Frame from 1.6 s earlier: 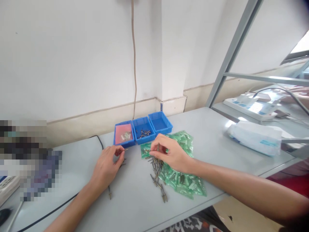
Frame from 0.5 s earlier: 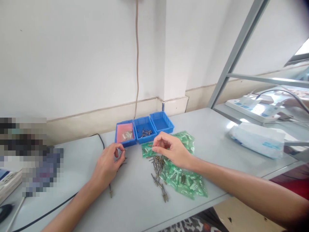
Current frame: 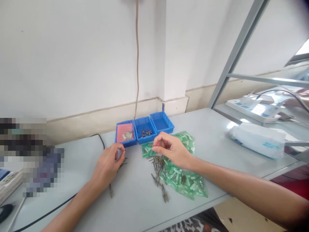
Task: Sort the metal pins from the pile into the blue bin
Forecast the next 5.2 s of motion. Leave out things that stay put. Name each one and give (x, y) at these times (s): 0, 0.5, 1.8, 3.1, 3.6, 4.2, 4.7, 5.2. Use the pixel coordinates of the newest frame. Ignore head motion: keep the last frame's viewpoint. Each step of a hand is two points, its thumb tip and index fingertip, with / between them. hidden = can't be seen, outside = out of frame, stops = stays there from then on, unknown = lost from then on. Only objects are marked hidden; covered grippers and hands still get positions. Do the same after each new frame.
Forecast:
thin metal pin: (152, 148) (153, 146) (154, 141) (155, 138) (155, 138) (153, 148) (159, 131) (159, 128)
right hand: (152, 148)/(156, 148) (153, 145)/(157, 146) (155, 141)/(157, 144) (156, 139)/(158, 141) (157, 138)/(156, 142) (153, 149)/(157, 148) (160, 132)/(161, 137) (162, 130)/(161, 130)

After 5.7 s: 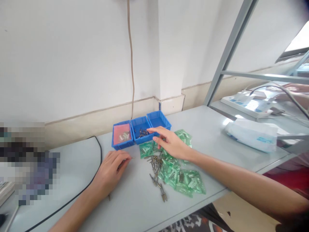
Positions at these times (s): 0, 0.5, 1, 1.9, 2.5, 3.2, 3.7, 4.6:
thin metal pin: (132, 157) (141, 165) (142, 167) hidden hidden hidden hidden hidden
left hand: (127, 160)/(130, 160) (134, 168)/(139, 170) (134, 169)/(138, 173) (126, 156)/(126, 155) (127, 157)/(127, 158) (128, 158)/(129, 157) (128, 158)/(129, 157) (126, 156)/(126, 156)
right hand: (154, 138)/(147, 132) (146, 165)/(143, 166) (146, 167)/(145, 168) (154, 138)/(160, 137) (157, 138)/(162, 139) (155, 133)/(155, 135) (153, 140)/(150, 135) (155, 138)/(153, 138)

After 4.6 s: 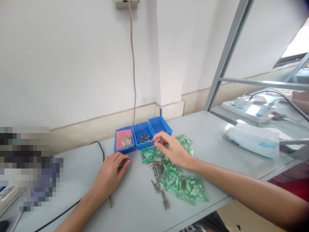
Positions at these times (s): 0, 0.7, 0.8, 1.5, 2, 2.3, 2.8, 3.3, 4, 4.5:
thin metal pin: hidden hidden hidden (129, 162) (134, 163) (137, 165) stops
left hand: (128, 162)/(128, 162) (129, 165)/(123, 165) (129, 166)/(122, 165) (129, 164)/(127, 166) (134, 164)/(135, 165) (135, 165)/(138, 163) (133, 169)/(136, 163) (134, 167)/(135, 166) stops
right hand: (156, 143)/(154, 143) (157, 143)/(149, 139) (156, 143)/(150, 140) (155, 146)/(151, 147) (152, 157)/(149, 160) (150, 167)/(147, 168) (150, 174)/(145, 172) (148, 177)/(142, 173) (148, 176)/(141, 172) (148, 166)/(146, 167)

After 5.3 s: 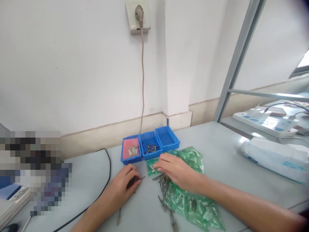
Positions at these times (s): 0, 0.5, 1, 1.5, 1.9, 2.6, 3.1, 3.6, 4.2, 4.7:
thin metal pin: hidden (157, 160) (157, 158) (157, 156) (159, 154) (159, 153) (159, 155) (158, 160) (163, 146) (160, 151)
right hand: (160, 168)/(155, 171) (162, 158)/(160, 163) (161, 158)/(162, 160) (160, 157)/(160, 159) (161, 154)/(160, 159) (161, 155)/(161, 157) (159, 159)/(162, 158) (159, 163)/(161, 162) (164, 148)/(164, 153) (162, 153)/(163, 153)

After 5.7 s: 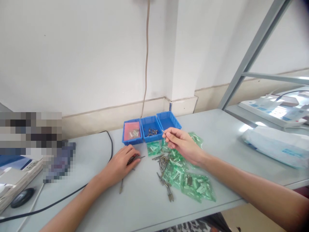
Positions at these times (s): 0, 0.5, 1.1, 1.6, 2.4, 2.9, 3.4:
thin metal pin: (164, 133) (164, 131) (160, 137) (160, 139) (164, 133) stops
right hand: (165, 133)/(164, 137) (166, 132)/(165, 137) (164, 138)/(164, 139) (162, 140)/(162, 143) (165, 136)/(165, 141) stops

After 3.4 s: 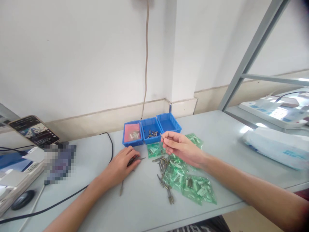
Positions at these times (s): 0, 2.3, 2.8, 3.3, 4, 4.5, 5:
thin metal pin: (162, 136) (160, 139) (160, 142) (161, 139) (161, 137) (164, 131) (164, 134)
right hand: (164, 139)/(163, 142) (163, 143)/(163, 145) (162, 144)/(163, 146) (164, 143)/(164, 145) (164, 141)/(164, 143) (165, 134)/(165, 136) (168, 135)/(168, 136)

